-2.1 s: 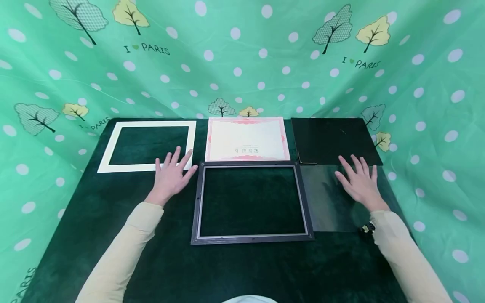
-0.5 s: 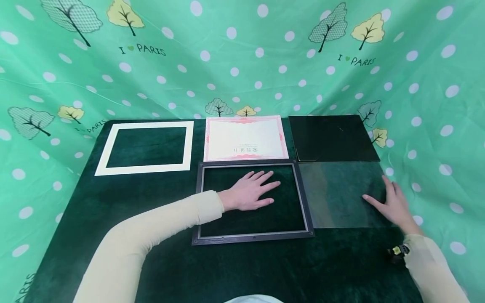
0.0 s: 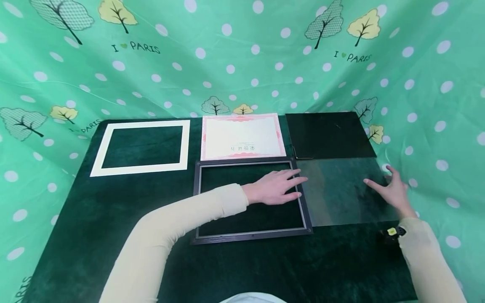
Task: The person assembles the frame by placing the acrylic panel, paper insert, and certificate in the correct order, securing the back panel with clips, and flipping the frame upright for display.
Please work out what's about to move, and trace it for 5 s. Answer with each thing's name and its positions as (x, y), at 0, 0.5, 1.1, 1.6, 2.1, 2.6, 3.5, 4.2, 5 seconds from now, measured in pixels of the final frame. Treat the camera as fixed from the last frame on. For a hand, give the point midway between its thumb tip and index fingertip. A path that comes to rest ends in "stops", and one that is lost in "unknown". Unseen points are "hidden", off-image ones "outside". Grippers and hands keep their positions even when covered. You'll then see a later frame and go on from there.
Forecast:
clear acrylic panel: (346, 189) (347, 188) (349, 185) (364, 177) (363, 176) (342, 176) (318, 178) (284, 169) (256, 178)
left hand: (303, 188) (324, 194) (319, 189) (313, 173) (311, 170) (293, 166) (270, 164) (235, 156) (206, 167)
right hand: (380, 173) (384, 170) (402, 172) (430, 164) (429, 165) (395, 170) (365, 174) (327, 164) (302, 169)

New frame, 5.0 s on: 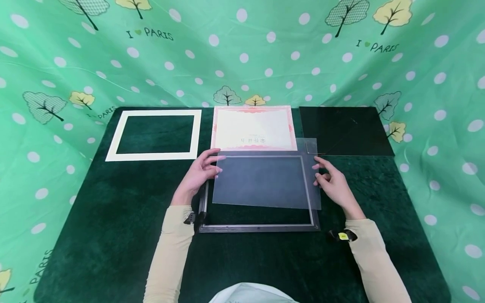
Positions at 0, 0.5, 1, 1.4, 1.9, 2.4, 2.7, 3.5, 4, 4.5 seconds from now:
clear acrylic panel: (266, 172) (258, 178) (257, 185) (258, 188) stops
left hand: (216, 158) (208, 164) (204, 174) (204, 179) (202, 178) (205, 179) (206, 181) (206, 181) (206, 181) (205, 177)
right hand: (315, 165) (307, 170) (304, 174) (305, 178) (303, 179) (304, 180) (304, 181) (302, 184) stops

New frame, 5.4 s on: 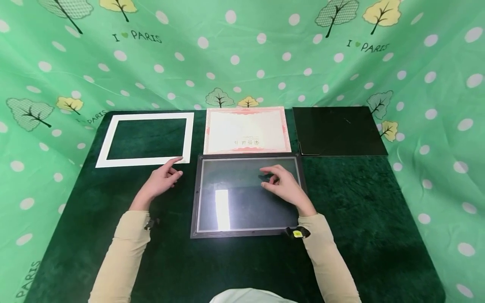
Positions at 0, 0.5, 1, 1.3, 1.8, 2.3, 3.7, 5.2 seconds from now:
white paper mat insert: (147, 139) (147, 139) (147, 139) (147, 139) (147, 139) (146, 141) (153, 135) (225, 129)
left hand: (177, 165) (141, 150) (107, 151) (104, 150) (108, 155) (106, 158) (105, 149) (169, 144)
right hand: (259, 178) (252, 180) (242, 172) (224, 165) (196, 156) (172, 148) (196, 142) (274, 140)

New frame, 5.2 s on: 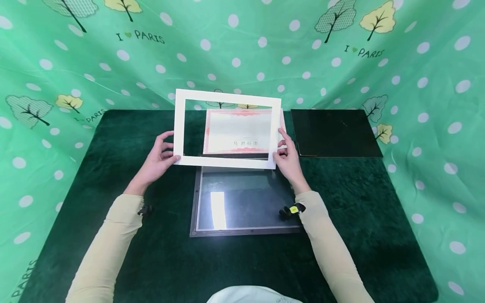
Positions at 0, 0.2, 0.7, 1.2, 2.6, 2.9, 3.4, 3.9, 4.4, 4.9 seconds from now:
white paper mat insert: (227, 129) (233, 131) (238, 144) (249, 154) (254, 166) (252, 169) (251, 169) (256, 149) (266, 142) (269, 141)
left hand: (171, 143) (175, 145) (181, 153) (192, 158) (194, 171) (194, 175) (193, 172) (208, 164) (232, 159) (245, 162)
right hand: (274, 141) (279, 144) (286, 156) (297, 164) (306, 170) (304, 173) (303, 171) (296, 153) (280, 136) (261, 134)

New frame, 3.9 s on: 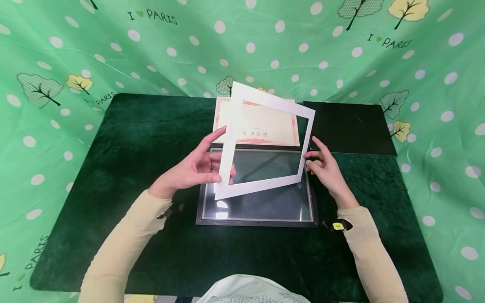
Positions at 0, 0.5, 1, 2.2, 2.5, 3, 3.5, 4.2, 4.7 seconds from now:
white paper mat insert: (268, 141) (281, 135) (285, 134) (287, 112) (276, 127) (276, 139) (268, 150) (263, 166) (259, 174)
left hand: (220, 154) (246, 150) (260, 153) (235, 122) (220, 114) (213, 127) (206, 134) (207, 153) (206, 161)
right hand: (309, 148) (296, 128) (278, 125) (342, 106) (351, 110) (343, 126) (329, 143) (317, 160) (310, 168)

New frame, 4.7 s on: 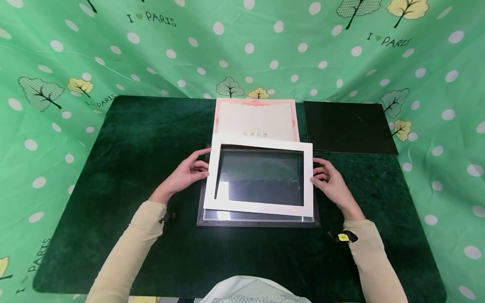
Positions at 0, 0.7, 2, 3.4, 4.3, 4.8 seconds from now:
white paper mat insert: (259, 174) (260, 182) stops
left hand: (206, 162) (207, 169) (208, 173) (209, 143) (213, 132) (213, 128)
right hand: (311, 168) (310, 174) (305, 175) (306, 151) (297, 139) (299, 137)

